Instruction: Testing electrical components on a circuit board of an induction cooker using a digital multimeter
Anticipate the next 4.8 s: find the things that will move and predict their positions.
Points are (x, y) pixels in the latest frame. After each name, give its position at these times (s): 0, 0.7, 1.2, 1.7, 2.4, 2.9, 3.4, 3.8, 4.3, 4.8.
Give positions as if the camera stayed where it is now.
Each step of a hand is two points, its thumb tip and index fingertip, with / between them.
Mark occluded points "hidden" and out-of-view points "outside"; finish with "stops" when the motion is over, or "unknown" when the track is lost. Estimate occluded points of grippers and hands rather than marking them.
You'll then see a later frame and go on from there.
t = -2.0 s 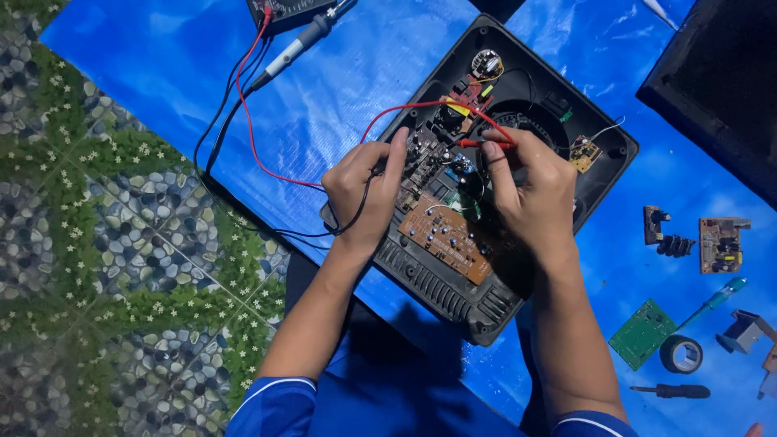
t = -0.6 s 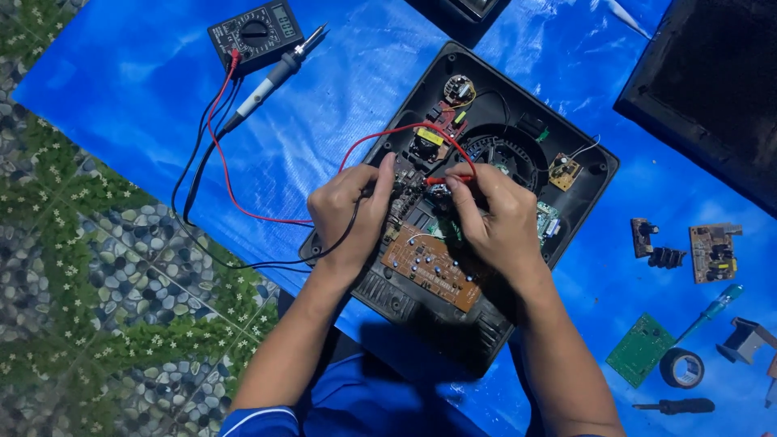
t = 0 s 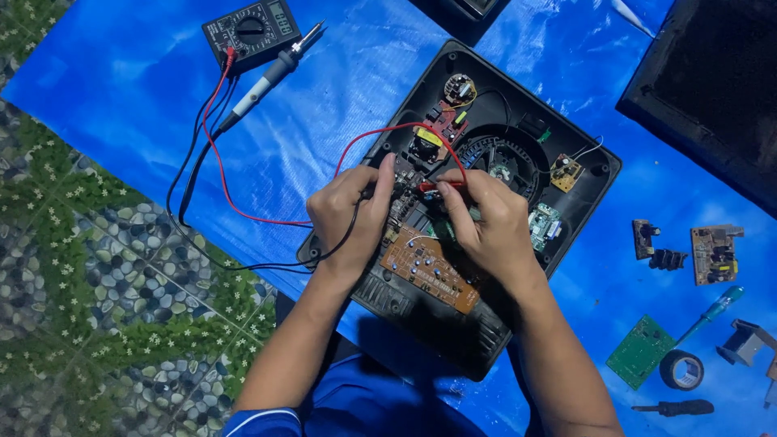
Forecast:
red multimeter probe: (443, 186) (445, 182) (442, 185) (443, 185) (435, 184) (438, 187) (437, 186) (442, 186) (439, 186) (432, 200)
black multimeter probe: (369, 191) (370, 192) (371, 191) (370, 193) (372, 197) (372, 196) (375, 193) (376, 193) (375, 194) (363, 221)
left hand: (386, 154)/(384, 188) (387, 155)/(384, 187) (388, 157)/(384, 187) (386, 157)/(384, 187) (381, 165)/(380, 195) (375, 168)/(376, 191) (380, 167)/(379, 190) (382, 164)/(379, 194) (384, 161)/(380, 199) (373, 186)/(373, 216)
right hand: (442, 185)/(439, 178) (443, 181)/(440, 176) (441, 183)/(438, 177) (441, 182)/(440, 178) (442, 184)/(442, 180) (447, 184)/(447, 177) (445, 184)/(443, 178) (448, 182)/(447, 177) (440, 184)/(439, 180) (432, 196)/(431, 198)

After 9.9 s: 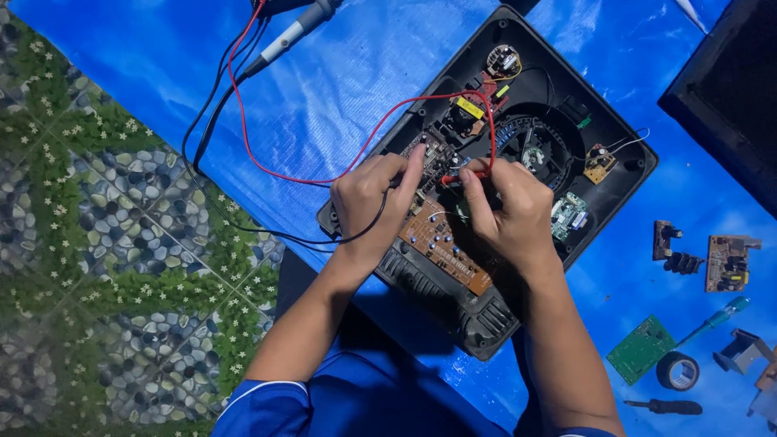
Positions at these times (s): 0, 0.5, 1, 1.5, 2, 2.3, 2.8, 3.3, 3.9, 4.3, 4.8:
red multimeter probe: (465, 176) (466, 173) (467, 173) (467, 173) (473, 169) (473, 169) (473, 168) (461, 183) (461, 182) (457, 193) (397, 217)
black multimeter probe: (397, 181) (395, 177) (398, 174) (399, 173) (399, 173) (402, 171) (401, 171) (345, 199) (338, 215) (321, 222) (315, 220)
left hand: (416, 145)/(410, 183) (414, 140)/(407, 181) (417, 139)/(408, 180) (420, 138)/(411, 178) (418, 137)/(412, 177) (422, 139)/(412, 177) (420, 136)/(412, 177) (371, 160)/(367, 194) (362, 172)/(363, 205) (332, 184)/(334, 217) (325, 179)/(329, 215)
right hand: (465, 171)/(464, 173) (472, 169)/(470, 171) (470, 168)/(469, 170) (469, 168)/(468, 170) (475, 164)/(474, 167) (475, 164)/(475, 166) (478, 163)/(476, 167) (465, 176)/(465, 180) (466, 176)/(467, 180) (462, 192)/(460, 190) (396, 221)/(391, 212)

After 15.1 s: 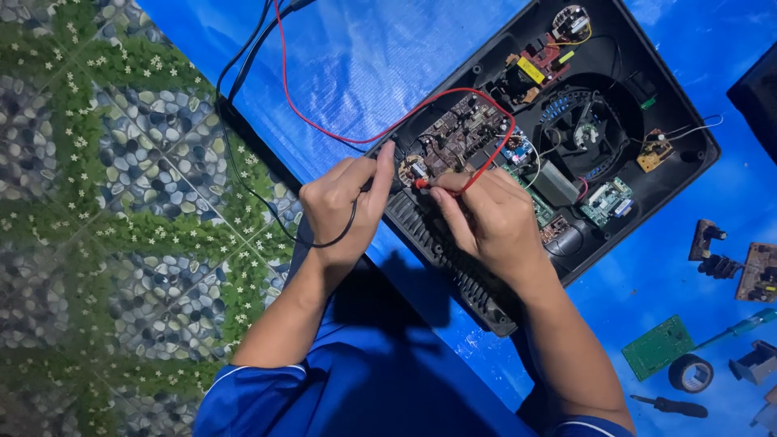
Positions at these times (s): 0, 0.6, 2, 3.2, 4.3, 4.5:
red multimeter probe: (439, 187) (442, 186) (462, 181) (460, 187) (467, 188) (468, 188)
black multimeter probe: (368, 185) (370, 184) (362, 180) (387, 171) (385, 164) (382, 165)
left hand: (387, 143)/(382, 185) (389, 144)/(381, 184) (381, 133)/(380, 180) (410, 127)/(401, 174) (406, 121)/(399, 169) (403, 121)/(396, 169)
right hand: (436, 190)/(436, 184) (440, 191)/(439, 185) (466, 181)/(464, 176) (457, 184)/(453, 180) (463, 185)/(462, 180) (464, 185)/(462, 181)

